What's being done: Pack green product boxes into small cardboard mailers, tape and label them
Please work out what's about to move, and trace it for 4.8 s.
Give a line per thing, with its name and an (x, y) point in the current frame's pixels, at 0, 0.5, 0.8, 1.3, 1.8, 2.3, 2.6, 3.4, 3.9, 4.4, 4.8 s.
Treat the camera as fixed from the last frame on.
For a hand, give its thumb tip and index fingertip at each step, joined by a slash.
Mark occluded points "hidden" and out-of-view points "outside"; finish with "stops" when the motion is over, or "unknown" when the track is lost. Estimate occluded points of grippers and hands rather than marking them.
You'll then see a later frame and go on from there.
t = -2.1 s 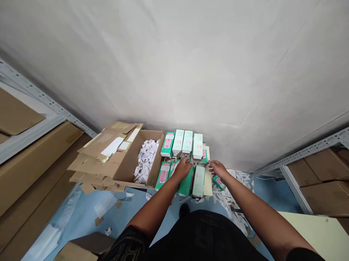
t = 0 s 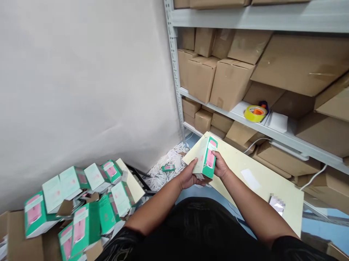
green product box: (206, 158) (224, 144) (221, 146) (211, 153) (223, 155) (225, 154) (226, 153) (224, 153) (225, 155) (219, 155) (219, 155)
white bottle: hidden hidden hidden hidden hidden hidden hidden hidden (228, 148) (224, 131) (224, 135)
left hand: (197, 159)/(209, 168) (209, 144)/(215, 152) (215, 147)/(214, 143) (215, 145)/(212, 150) (219, 151)/(222, 153) (222, 151)/(223, 148) (224, 151)/(224, 146) (223, 154)/(222, 150) (224, 151)/(226, 145) (218, 123)/(221, 117) (222, 125)/(224, 125)
right hand: (211, 151)/(203, 153) (229, 141)/(230, 141) (226, 144)/(223, 146) (213, 160)/(216, 149) (218, 162)/(222, 155) (222, 156)/(228, 149) (228, 156)/(231, 151) (224, 158)/(225, 150) (222, 158)/(226, 150) (234, 147)/(235, 141) (223, 143)/(227, 144)

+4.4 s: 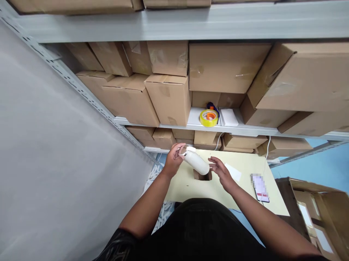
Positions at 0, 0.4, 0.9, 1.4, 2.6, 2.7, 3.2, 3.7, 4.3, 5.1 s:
white bottle: (195, 161) (197, 164) (215, 179) (258, 199) (255, 190) (258, 189) (257, 189) (242, 190) (219, 175) (205, 173)
left hand: (185, 155)/(185, 145) (190, 156)/(191, 150) (213, 172)/(216, 166) (269, 205)/(253, 189) (259, 195)/(252, 181) (261, 195)/(254, 181) (274, 204)/(255, 183) (246, 200)/(242, 177) (202, 174)/(198, 170) (199, 176)/(200, 175)
right hand: (212, 167)/(210, 158) (202, 176)/(205, 170) (222, 194)/(217, 184) (265, 231)/(257, 205) (268, 212)/(254, 193) (265, 216)/(256, 194) (257, 210)/(261, 187) (265, 174)/(254, 160) (226, 164)/(230, 156) (200, 176)/(205, 168)

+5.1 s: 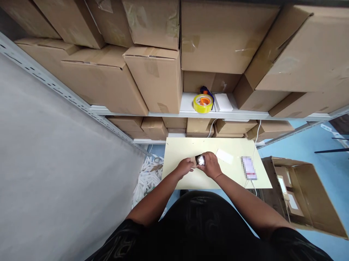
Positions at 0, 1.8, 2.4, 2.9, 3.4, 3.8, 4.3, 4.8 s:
green product box: (200, 161) (182, 145) (176, 142) stops
tape dispenser with yellow tape roll: (203, 102) (203, 102) (203, 102) (203, 102) (202, 102) (204, 103) (220, 167) (217, 168)
left hand: (195, 164)/(196, 163) (181, 152)/(178, 142) (176, 150)/(171, 140) (179, 165)/(179, 161) (182, 179)/(184, 177) (175, 177)/(177, 176) (181, 170)/(183, 169) (199, 181)/(199, 178)

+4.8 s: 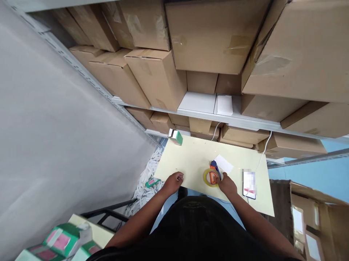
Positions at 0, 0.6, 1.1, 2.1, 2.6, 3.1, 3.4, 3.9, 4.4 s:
small cardboard mailer: hidden hidden hidden hidden hidden hidden hidden outside (146, 255)
left hand: (182, 179)/(184, 177) (175, 208)/(175, 202) outside outside unknown
right hand: (218, 177)/(222, 176) (206, 181)/(205, 177) unknown

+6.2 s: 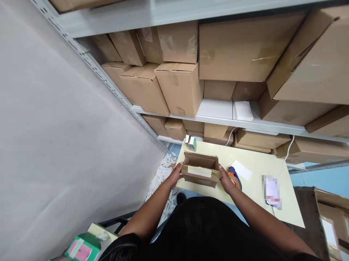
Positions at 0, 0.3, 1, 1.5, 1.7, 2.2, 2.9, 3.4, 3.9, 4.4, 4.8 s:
tape dispenser with yellow tape roll: (234, 178) (234, 178) (234, 178) (234, 178) (234, 178) (231, 180) (215, 173) (199, 168) (201, 176) (200, 173) (200, 171)
small cardboard mailer: (200, 170) (197, 168) (198, 172) (199, 173) (200, 173) (201, 173) (197, 173) (193, 176) (192, 176) (193, 175) (197, 176)
left hand: (181, 162)/(186, 162) (183, 171)/(188, 160) (182, 180)/(189, 165) (188, 168)/(187, 159) (188, 169)/(191, 163) (191, 170)/(193, 171) (192, 160)/(195, 168) (190, 165)/(192, 167) (181, 168)/(181, 172) (186, 175)/(189, 162) (196, 183)/(195, 164)
right hand: (219, 165)/(212, 165) (212, 168)/(212, 165) unknown

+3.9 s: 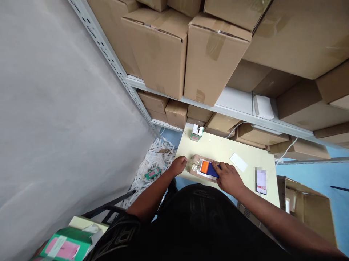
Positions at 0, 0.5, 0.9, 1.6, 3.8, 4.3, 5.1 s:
tape dispenser with yellow tape roll: (209, 169) (208, 166) (210, 164) (249, 181) (242, 181) stops
small cardboard mailer: (203, 170) (204, 169) (207, 170) (214, 167) (216, 163) (219, 165) (216, 171)
left hand: (187, 160)/(186, 164) (193, 168)/(196, 155) (202, 175)/(202, 156) (202, 174)/(202, 155) (199, 159)/(198, 158) (202, 150)/(203, 153) (202, 164)/(197, 153)
right hand: (219, 176)/(211, 160) (217, 173)/(211, 160) (219, 170)/(212, 158) (258, 189)/(249, 172) (232, 167)/(226, 168) unknown

